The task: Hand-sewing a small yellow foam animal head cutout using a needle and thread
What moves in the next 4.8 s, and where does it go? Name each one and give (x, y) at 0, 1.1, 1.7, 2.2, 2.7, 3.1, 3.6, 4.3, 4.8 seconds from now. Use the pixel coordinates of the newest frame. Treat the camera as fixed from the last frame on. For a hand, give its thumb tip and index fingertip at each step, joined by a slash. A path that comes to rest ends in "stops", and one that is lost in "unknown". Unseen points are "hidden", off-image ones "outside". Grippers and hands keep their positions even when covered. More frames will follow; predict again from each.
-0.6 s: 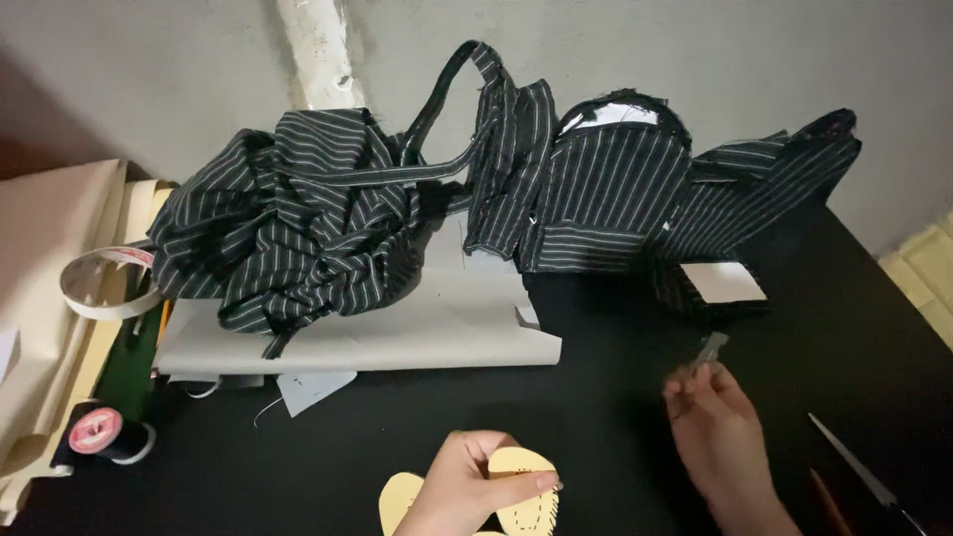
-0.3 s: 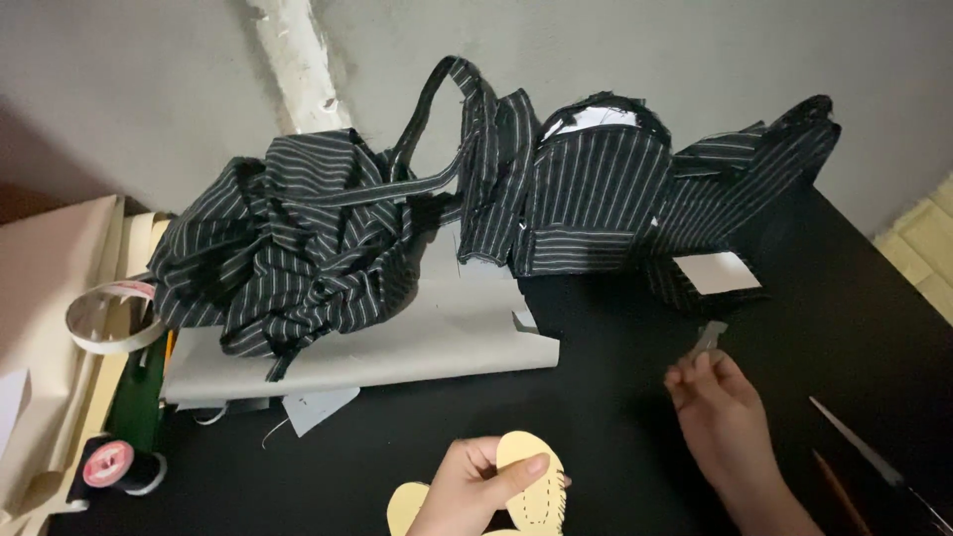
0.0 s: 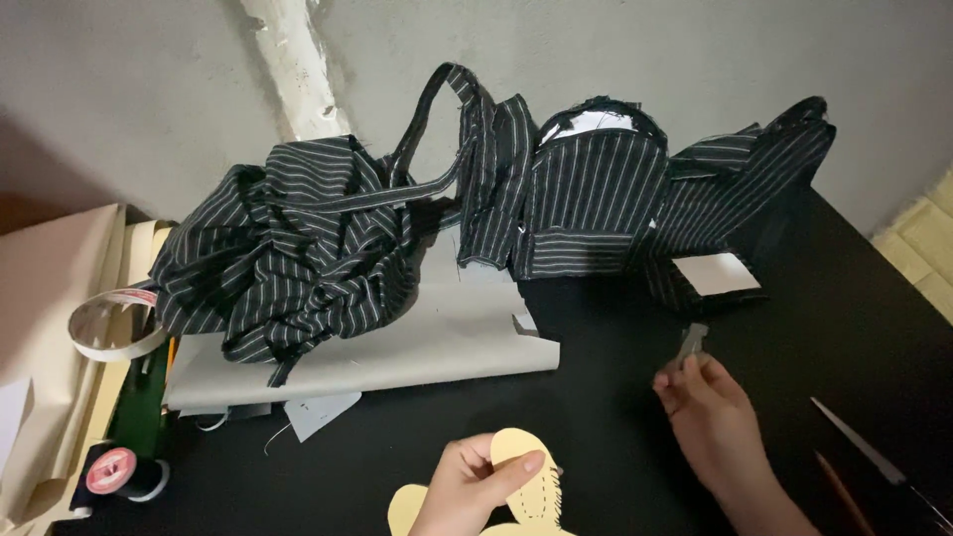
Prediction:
yellow foam animal head cutout: (509, 499) (500, 464) (507, 464) (506, 464) (523, 475) (488, 467) (519, 487) (511, 487) (515, 501)
small gray square with Y-shaped cutout: (691, 344) (709, 338) (644, 360) (683, 368) (655, 366) stops
left hand: (540, 457)/(547, 464) (489, 423)/(493, 422) (491, 412)/(488, 412) (484, 410)/(481, 410) (491, 414)/(497, 417) (441, 401)/(448, 392) (498, 420)/(506, 416) (521, 445)/(518, 438) (528, 451)/(520, 443)
right hand: (688, 358)/(682, 361) (720, 354)/(706, 348) (664, 380)/(660, 358) (708, 365)/(711, 348) (725, 360)/(708, 371) outside (621, 418)/(599, 418) (541, 471)/(540, 481) (544, 469)/(543, 488)

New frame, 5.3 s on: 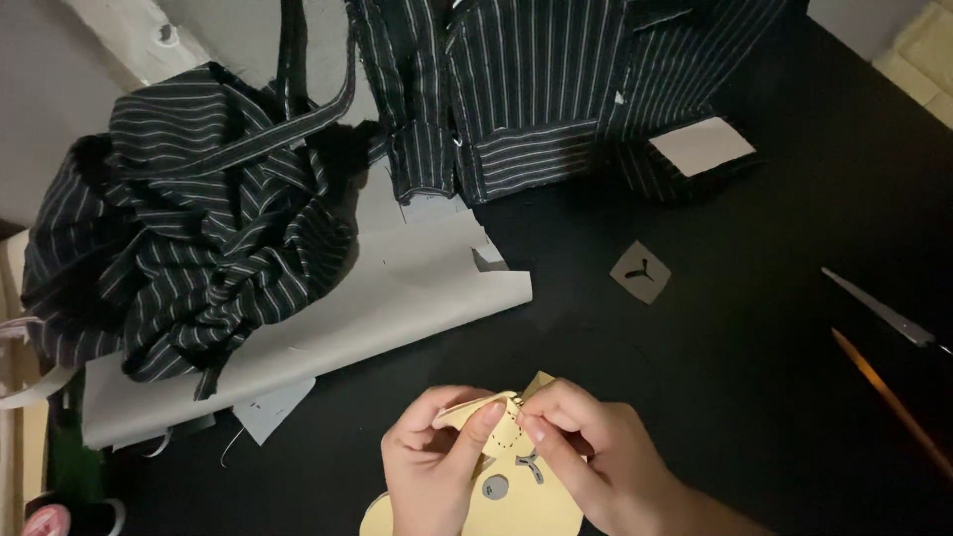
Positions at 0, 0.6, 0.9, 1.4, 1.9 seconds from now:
yellow foam animal head cutout: (506, 471) (514, 475) (507, 473) (516, 455) (517, 422)
left hand: (501, 407)/(497, 403) (501, 410)/(500, 401) (494, 405)/(495, 398) (514, 417)/(524, 402) (503, 416)/(527, 395)
right hand: (531, 428)/(525, 437) (531, 419)/(519, 418) (524, 423)/(507, 421) (536, 410)/(532, 401) (534, 403)/(524, 392)

